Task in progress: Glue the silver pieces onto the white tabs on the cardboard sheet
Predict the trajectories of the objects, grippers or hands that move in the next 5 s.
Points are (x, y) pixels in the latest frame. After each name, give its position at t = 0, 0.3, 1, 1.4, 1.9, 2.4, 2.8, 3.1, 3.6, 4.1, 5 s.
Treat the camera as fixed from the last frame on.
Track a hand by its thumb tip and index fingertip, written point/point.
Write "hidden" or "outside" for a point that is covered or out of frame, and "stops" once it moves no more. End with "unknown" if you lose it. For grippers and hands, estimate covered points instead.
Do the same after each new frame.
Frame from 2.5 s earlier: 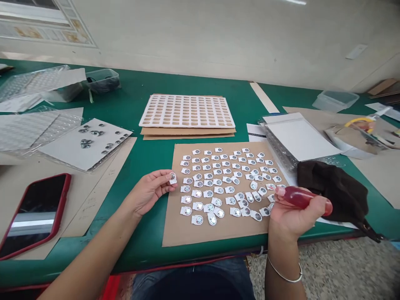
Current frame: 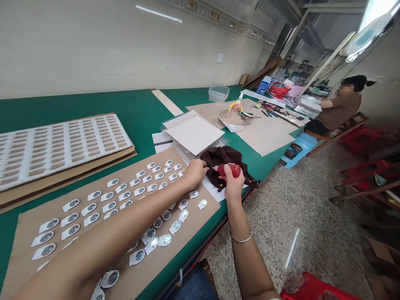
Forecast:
red glue squeeze bottle: (229, 170) (233, 170) (237, 173) (245, 175) (263, 198) (213, 202) (133, 288) (208, 210) (193, 173) (170, 175) outside
dark brown cloth: (224, 160) (223, 161) (226, 162) (228, 163) (221, 169) stops
stack of white sheets and clear plastic: (193, 133) (193, 133) (193, 133) (193, 133) (193, 133) (193, 133) (193, 133) (193, 133) (193, 133) (184, 138) (155, 151)
left hand: (199, 170)/(197, 166) (199, 170)/(199, 174) (204, 172)/(204, 173) (210, 168)/(207, 165) (160, 185)/(154, 194) outside outside unknown
right hand: (215, 167)/(218, 166) (226, 168)/(224, 169) (232, 171)/(229, 171) (243, 174)/(233, 174) (231, 198)/(220, 195) (217, 198)/(201, 200) (128, 275)/(115, 286) (205, 204)/(194, 206) (182, 168)/(183, 172) (159, 170)/(165, 175) outside

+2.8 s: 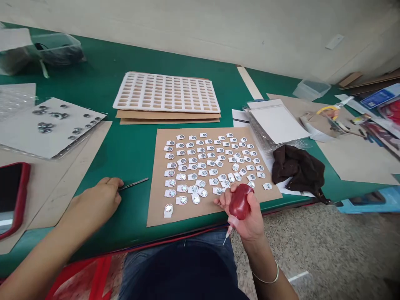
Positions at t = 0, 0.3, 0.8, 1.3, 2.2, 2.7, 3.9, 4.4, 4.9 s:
red glue squeeze bottle: (239, 203) (297, 191) (281, 157) (260, 149) (187, 206) (217, 181) (187, 173) (185, 175) (185, 176)
metal tweezers: (128, 186) (125, 181) (119, 172) (113, 162) (70, 209) (154, 219) (172, 227) stops
white tab with silver piece: (196, 197) (196, 197) (196, 197) (196, 197) (196, 197) (196, 197) (177, 191) stops
stack of white sheets and clear plastic: (276, 123) (276, 123) (276, 123) (273, 122) (264, 122) stops
right hand: (237, 194)/(222, 196) (295, 185)/(277, 182) (273, 148)/(266, 152) (254, 141)/(250, 147) (185, 194)/(174, 197) (218, 171)/(203, 174) (159, 185)/(170, 176) (157, 186)/(167, 178) (157, 187)/(167, 180)

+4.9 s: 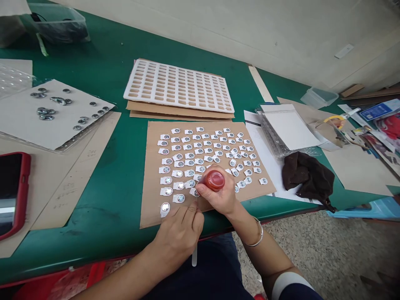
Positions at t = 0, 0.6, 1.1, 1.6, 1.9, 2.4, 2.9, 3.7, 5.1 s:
red glue squeeze bottle: (213, 179) (213, 180) (213, 179) (214, 178) (216, 179) (217, 179) (219, 182) (229, 185) (225, 199)
metal tweezers: (196, 232) (196, 232) (196, 232) (196, 232) (196, 232) (196, 232) (196, 232) (191, 228) (178, 190)
left hand: (183, 219)/(190, 214) (182, 219)/(189, 215) (182, 219)/(188, 216) (182, 218)/(189, 215) (182, 219)/(189, 217) (182, 218)/(189, 216) (183, 219)/(190, 215) (177, 215)/(182, 220) (180, 194)/(178, 198)
right hand: (184, 189)/(192, 182) (184, 188)/(192, 182) (184, 188)/(193, 180) (185, 186)/(194, 178) (186, 186)/(195, 179) (188, 186)/(197, 180) (189, 188)/(199, 180) (200, 191)/(208, 182) (197, 203)/(207, 192)

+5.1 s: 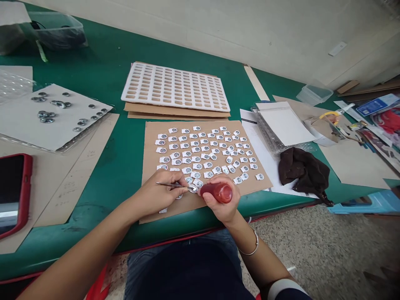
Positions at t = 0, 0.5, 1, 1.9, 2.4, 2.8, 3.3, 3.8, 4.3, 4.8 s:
right hand: (192, 197)/(201, 186) (194, 196)/(203, 186) (193, 196)/(202, 185) (196, 193)/(205, 184) (197, 192)/(205, 184) (197, 191)/(206, 183) (198, 190)/(207, 183) (197, 192)/(206, 184) stops

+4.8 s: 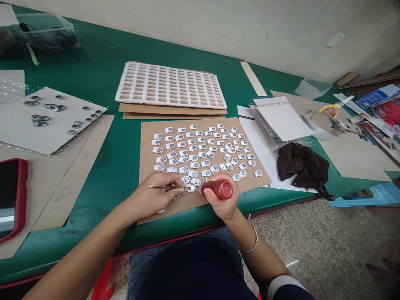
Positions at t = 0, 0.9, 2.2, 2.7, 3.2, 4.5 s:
red glue squeeze bottle: (219, 189) (223, 142) (211, 153) (203, 156) (193, 161) (192, 162)
metal tweezers: (169, 187) (166, 206) (169, 205) (171, 208) (178, 210) (176, 210)
left hand: (170, 190)/(172, 193) (164, 199)/(170, 196) (165, 197)/(170, 196) (165, 198)/(169, 200) (166, 203)/(174, 202) (166, 200)/(173, 202)
right hand: (193, 192)/(201, 183) (204, 142)/(206, 135) (192, 154)/(197, 148) (179, 163)/(186, 154) (165, 174)/(175, 164) (165, 174)/(173, 164)

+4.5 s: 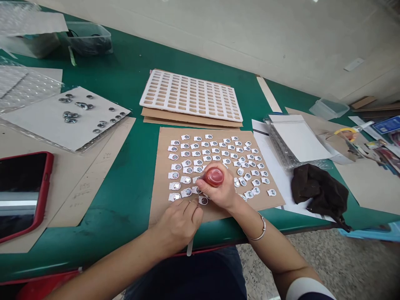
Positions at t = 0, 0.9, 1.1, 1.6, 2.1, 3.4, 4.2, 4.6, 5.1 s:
red glue squeeze bottle: (213, 176) (215, 174) (216, 174) (216, 176) (216, 178) (228, 199) stops
metal tweezers: (193, 225) (194, 224) (194, 224) (193, 224) (193, 224) (182, 180) stops
left hand: (183, 213)/(189, 216) (183, 213)/(190, 215) (182, 213)/(190, 213) (182, 213)/(189, 215) (183, 210)/(186, 214) (184, 190)/(182, 191) stops
right hand: (185, 185)/(194, 176) (187, 181)/(197, 173) (189, 181)/(198, 173) (189, 182)/(198, 174) (188, 185)/(198, 175) (203, 201)/(210, 191) stops

